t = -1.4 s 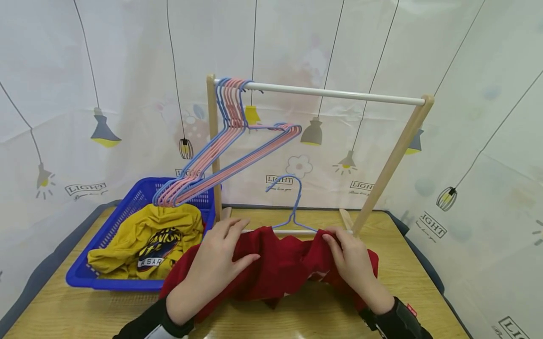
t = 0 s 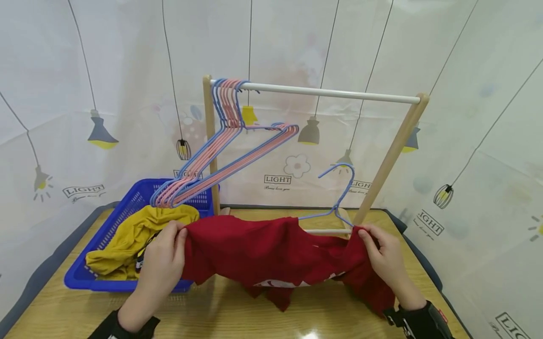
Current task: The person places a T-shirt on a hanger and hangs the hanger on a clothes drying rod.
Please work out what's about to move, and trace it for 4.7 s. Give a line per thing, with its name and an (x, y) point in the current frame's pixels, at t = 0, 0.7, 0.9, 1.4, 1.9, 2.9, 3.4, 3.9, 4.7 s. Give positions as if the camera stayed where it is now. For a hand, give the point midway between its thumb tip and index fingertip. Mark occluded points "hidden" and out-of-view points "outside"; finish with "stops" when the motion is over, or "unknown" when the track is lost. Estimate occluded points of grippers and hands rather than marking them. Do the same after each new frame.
dark red T-shirt: (284, 256) (289, 266) (288, 267) (281, 272) (278, 270) (276, 266) (282, 264) (285, 263) (283, 270)
blue hanger: (334, 212) (326, 215) (315, 217) (297, 223) (286, 221) (265, 206) (263, 207) (264, 206) (285, 213)
left hand: (193, 228) (210, 227) (232, 229) (247, 239) (237, 239) (222, 234) (221, 234) (224, 232) (238, 232)
right hand: (354, 228) (347, 230) (338, 231) (323, 233) (322, 232) (353, 240) (381, 233) (385, 239) (348, 235)

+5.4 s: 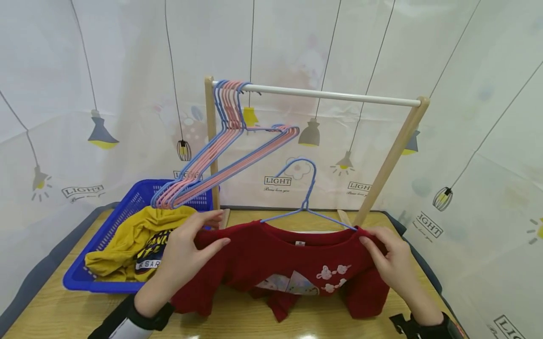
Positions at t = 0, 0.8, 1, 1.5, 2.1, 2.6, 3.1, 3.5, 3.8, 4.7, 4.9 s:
dark red T-shirt: (287, 267) (294, 261) (296, 259) (309, 253) (333, 242) (354, 230) (354, 203) (353, 205) (352, 209) (351, 208) (358, 212)
blue hanger: (305, 208) (335, 204) (339, 201) (339, 192) (364, 178) (391, 157) (393, 133) (386, 134) (384, 142) stops
left hand: (229, 224) (206, 220) (211, 223) (218, 236) (213, 241) (214, 245) (220, 254) (220, 256) (220, 256) (214, 257) (211, 259)
right hand: (357, 233) (378, 233) (382, 233) (384, 230) (406, 230) (420, 217) (412, 193) (403, 191) (401, 196) (398, 191) (376, 183)

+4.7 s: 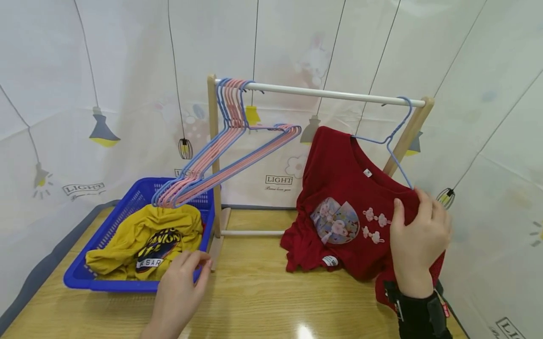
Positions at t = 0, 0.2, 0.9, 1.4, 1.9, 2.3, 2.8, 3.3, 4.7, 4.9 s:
blue hanger: (246, 129) (246, 129) (246, 129) (246, 129) (247, 129) (253, 129) (270, 125) (295, 128) (316, 194) (314, 202)
left hand: (215, 257) (212, 258) (211, 258) (212, 260) (213, 261) (212, 260) (212, 260) (215, 261) (205, 263) (203, 262)
right hand: (401, 192) (379, 184) (253, 165) (212, 163) (210, 162) (217, 161) (232, 156) (270, 167) (328, 238) (332, 243)

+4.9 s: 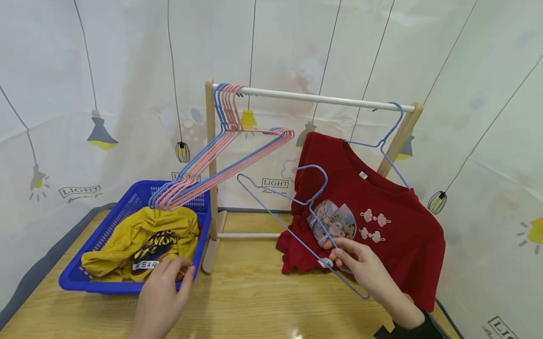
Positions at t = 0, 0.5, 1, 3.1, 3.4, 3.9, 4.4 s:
blue hanger: (309, 204) (317, 211) (326, 219) (329, 223) (334, 222) (346, 216) (367, 211)
yellow printed T-shirt: (146, 244) (146, 244) (146, 244) (165, 242) (169, 243) (205, 221) (261, 220)
left hand: (200, 263) (181, 259) (138, 228) (160, 247) (163, 244) (194, 223) (247, 216)
right hand: (327, 244) (343, 241) (349, 244) (353, 251) (356, 250) (366, 246) (384, 243)

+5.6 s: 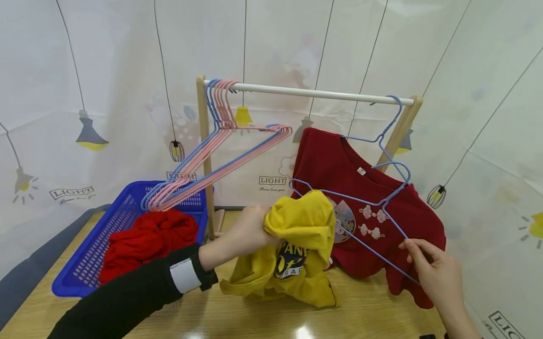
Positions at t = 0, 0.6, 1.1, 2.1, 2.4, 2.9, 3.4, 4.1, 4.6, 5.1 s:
blue hanger: (382, 205) (375, 208) (372, 208) (367, 208) (367, 209) (360, 210) (362, 211) (377, 213) (396, 217) (381, 224)
yellow printed T-shirt: (290, 252) (280, 269) (278, 270) (272, 269) (272, 269) (272, 269) (270, 267) (264, 263) (258, 262) (257, 267)
left hand: (279, 233) (273, 245) (268, 228) (239, 241) (244, 234) (236, 234) unknown
right hand: (398, 239) (392, 240) (388, 240) (384, 239) (383, 240) (379, 240) (380, 241) (392, 244) (407, 248) (397, 253)

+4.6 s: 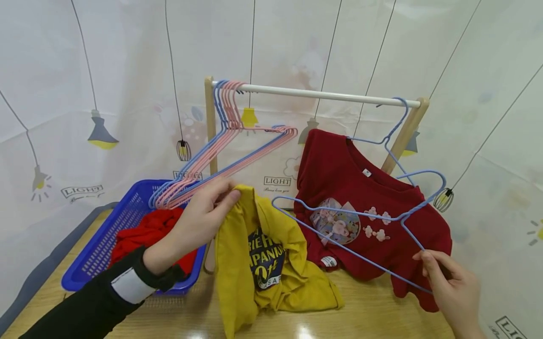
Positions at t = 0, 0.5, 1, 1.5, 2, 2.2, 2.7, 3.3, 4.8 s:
blue hanger: (401, 219) (387, 226) (380, 223) (383, 223) (388, 219) (385, 222) (391, 225) (365, 225) (326, 229)
yellow printed T-shirt: (263, 260) (262, 266) (262, 265) (263, 264) (262, 265) (262, 266) (262, 267) (264, 269) (269, 269)
left hand: (244, 196) (246, 204) (250, 209) (251, 210) (253, 211) (254, 213) (253, 215) (263, 215) (291, 222)
right hand: (412, 251) (402, 255) (397, 250) (400, 245) (404, 238) (404, 238) (413, 238) (390, 237) (348, 244)

